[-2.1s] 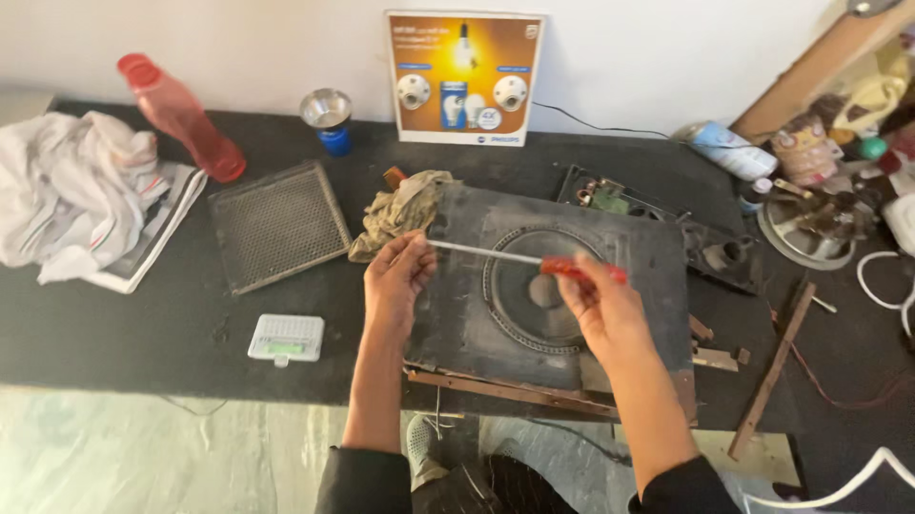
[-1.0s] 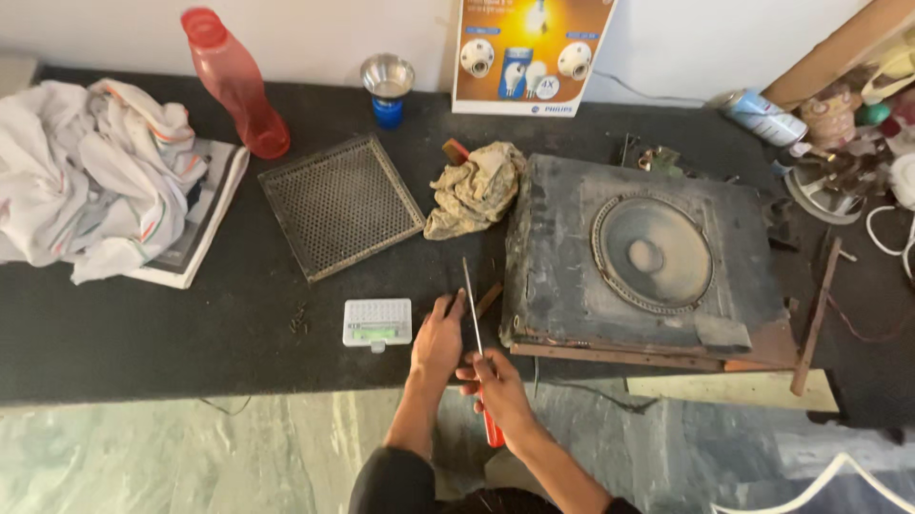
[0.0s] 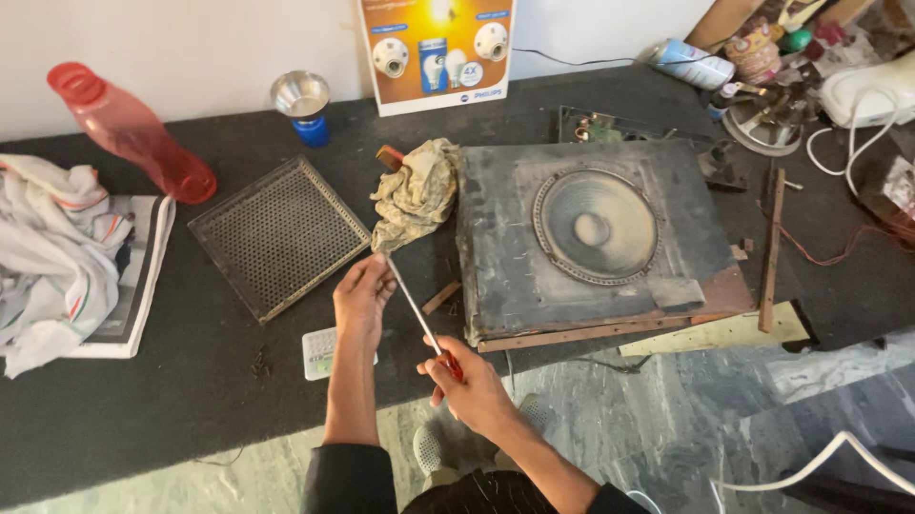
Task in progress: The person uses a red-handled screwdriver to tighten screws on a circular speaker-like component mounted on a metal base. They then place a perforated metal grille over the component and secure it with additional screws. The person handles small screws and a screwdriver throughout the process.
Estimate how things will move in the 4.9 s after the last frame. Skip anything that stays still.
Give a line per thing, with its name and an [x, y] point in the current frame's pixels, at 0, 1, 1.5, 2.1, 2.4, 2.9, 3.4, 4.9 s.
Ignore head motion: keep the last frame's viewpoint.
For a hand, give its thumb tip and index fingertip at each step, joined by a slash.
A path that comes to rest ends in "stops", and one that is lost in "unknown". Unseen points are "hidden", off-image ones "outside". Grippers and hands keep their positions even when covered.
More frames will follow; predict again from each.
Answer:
red-handled screwdriver: [430, 337] [672, 328] [774, 277] [830, 178] [839, 149] [820, 142] [819, 147] [823, 158]
small dark screw: [385, 254] [564, 241] [619, 238] [656, 237] [679, 250] [682, 251] stops
left hand: [378, 258]/[384, 257] [554, 230]/[561, 235] [613, 231]/[611, 231] [652, 242]/[647, 235] [675, 255]/[673, 240] [681, 258]/[678, 245] [680, 260]/[677, 248] [689, 266]/[682, 253]
right hand: [432, 368]/[430, 343] [687, 351]/[659, 326] [822, 279]/[802, 271] outside/[903, 127] [881, 119]/[873, 87] [835, 124]/[826, 88] [836, 129]/[823, 95] [828, 164]/[824, 125]

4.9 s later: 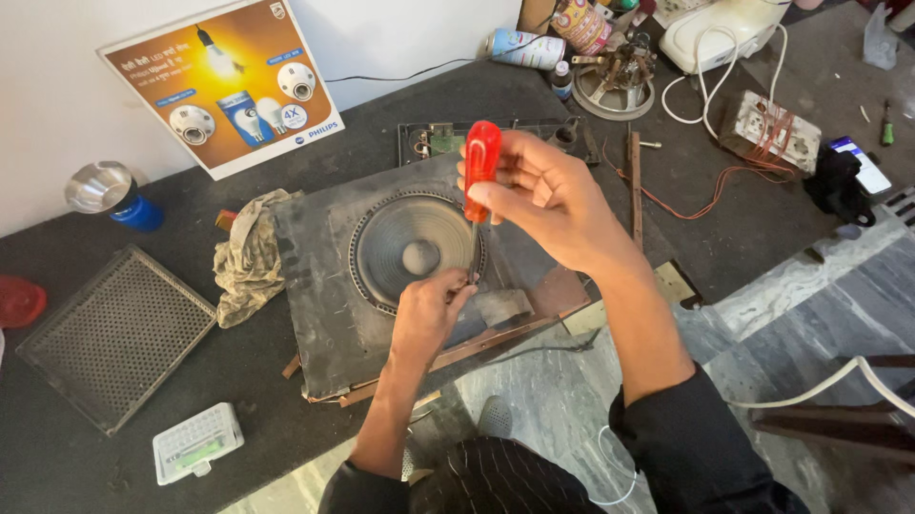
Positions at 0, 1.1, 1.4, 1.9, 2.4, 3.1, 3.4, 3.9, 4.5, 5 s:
red-handled screwdriver: [479, 190] [487, 202] [490, 203] [501, 200] [495, 199] [491, 198] [486, 197] [484, 207] [497, 205] [488, 205]
left hand: [476, 289]/[468, 278] [482, 286]/[481, 273] [485, 285]/[468, 274] [485, 289]/[486, 268] [483, 286]/[472, 276] [482, 287]/[475, 276] [481, 288]/[478, 275] [487, 292]/[484, 274] [488, 286]/[493, 264] [485, 282]/[486, 264]
right hand: [480, 197]/[472, 155] [494, 213]/[479, 164] [475, 229]/[484, 181] [479, 222]/[496, 182] [496, 216]/[478, 180] [489, 226]/[480, 183] [471, 228]/[465, 181] [478, 235]/[485, 191] [478, 233]/[499, 195] [493, 227]/[475, 187]

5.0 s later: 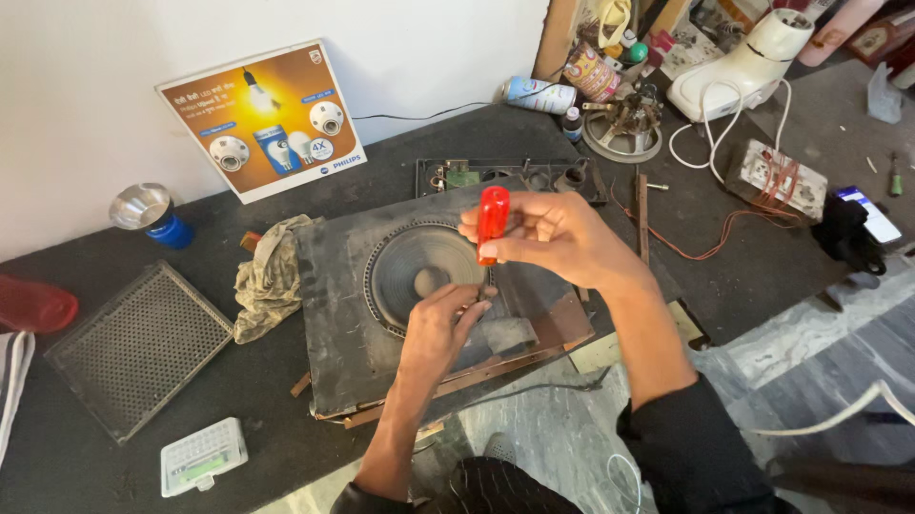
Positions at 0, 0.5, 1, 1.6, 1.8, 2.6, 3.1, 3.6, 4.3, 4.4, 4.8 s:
red-handled screwdriver: [490, 233] [484, 233] [490, 232] [486, 238] [488, 237] [483, 247] [479, 241] [487, 242] [484, 246] [488, 246] [478, 254]
right hand: [494, 253]/[479, 216] [497, 253]/[473, 216] [493, 252]/[481, 222] [486, 260]/[477, 228] [467, 264]/[489, 225] [488, 270]/[475, 240] [485, 263]/[475, 232] [484, 273]/[466, 233] [485, 274]/[468, 240] [477, 274]/[485, 240] [486, 276]/[460, 242]

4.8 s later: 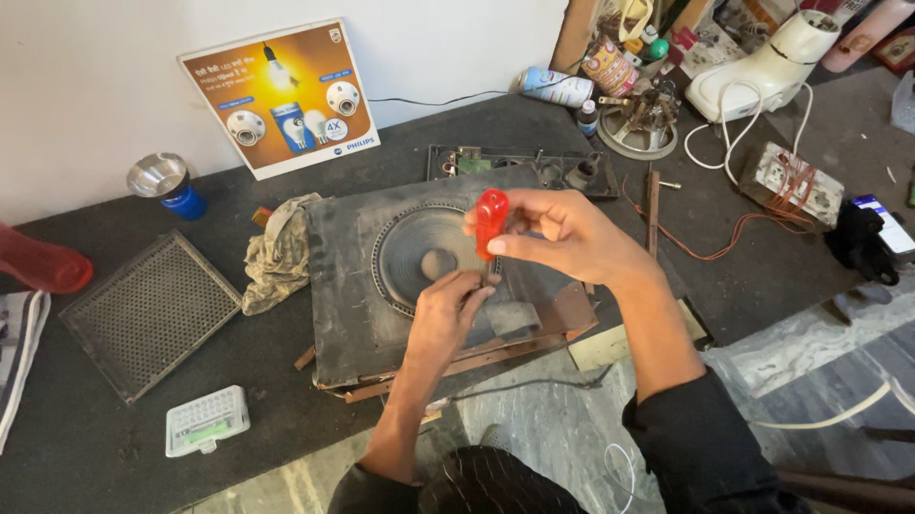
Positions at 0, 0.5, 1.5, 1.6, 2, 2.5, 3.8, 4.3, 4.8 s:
red-handled screwdriver: [489, 228] [502, 222] [489, 227] [491, 223] [508, 224] stops
right hand: [496, 251]/[471, 216] [498, 248]/[489, 202] [495, 245]/[488, 204] [499, 242]/[481, 208] [493, 245]/[483, 194] [480, 250]/[499, 217] [500, 239]/[477, 206] [491, 238]/[514, 207] [495, 249]/[488, 216]

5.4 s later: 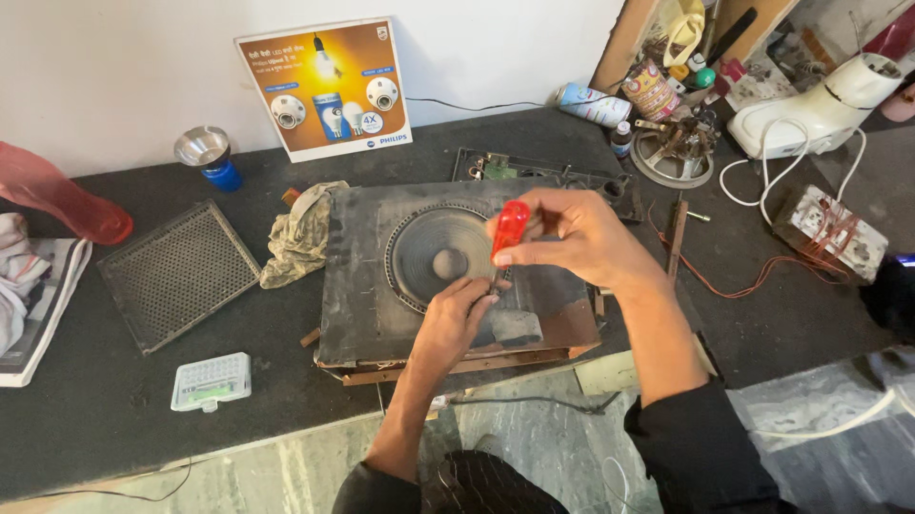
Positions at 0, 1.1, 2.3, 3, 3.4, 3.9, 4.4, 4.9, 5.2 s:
red-handled screwdriver: [508, 234] [519, 230] [374, 222] [181, 288] [248, 274] [295, 268] [311, 266] [365, 268] [407, 266]
small dark screw: hidden hidden hidden hidden hidden hidden [287, 289] [282, 268] [307, 261]
left hand: [494, 298]/[502, 282] [496, 298]/[500, 286] [340, 283]/[337, 269] [200, 326]/[185, 322] [293, 327]/[297, 309] [308, 334]/[319, 319] [274, 292]/[278, 281] [266, 273]/[266, 268] [290, 266]/[294, 257]
right hand: [505, 260]/[496, 230] [512, 250]/[493, 216] [374, 211]/[376, 192] [190, 275]/[194, 267] [261, 261]/[267, 253] [306, 253]/[310, 244] [334, 246]/[334, 243] [408, 254]/[403, 252] [455, 254]/[452, 254]

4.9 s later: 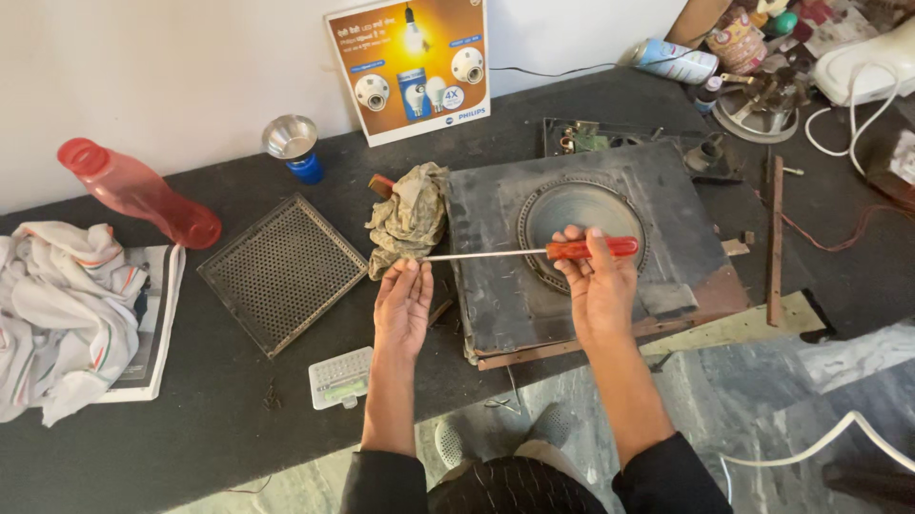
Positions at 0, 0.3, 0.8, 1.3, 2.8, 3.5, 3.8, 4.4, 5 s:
red-handled screwdriver: [543, 251] [584, 245] [677, 213] [694, 182] [732, 150] [673, 142] [661, 120] [615, 57] [604, 65]
small dark screw: [422, 260] [455, 249] [528, 244] [538, 228] [581, 223] [570, 239] [563, 211] [556, 173] [552, 179]
left hand: [409, 266]/[405, 261] [440, 257]/[440, 247] [514, 243]/[516, 242] [523, 233]/[525, 225] [579, 235]/[576, 218] [573, 243]/[567, 230] [563, 220]/[556, 208] [558, 177]/[549, 168] [556, 182]/[547, 170]
right hand: [597, 232]/[585, 231] [645, 227]/[636, 228] [746, 187]/[732, 189] [765, 143]/[747, 152] [794, 102]/[782, 103] [684, 123]/[678, 101] [662, 120]/[654, 85] [613, 59]/[605, 34] [607, 64]/[597, 41]

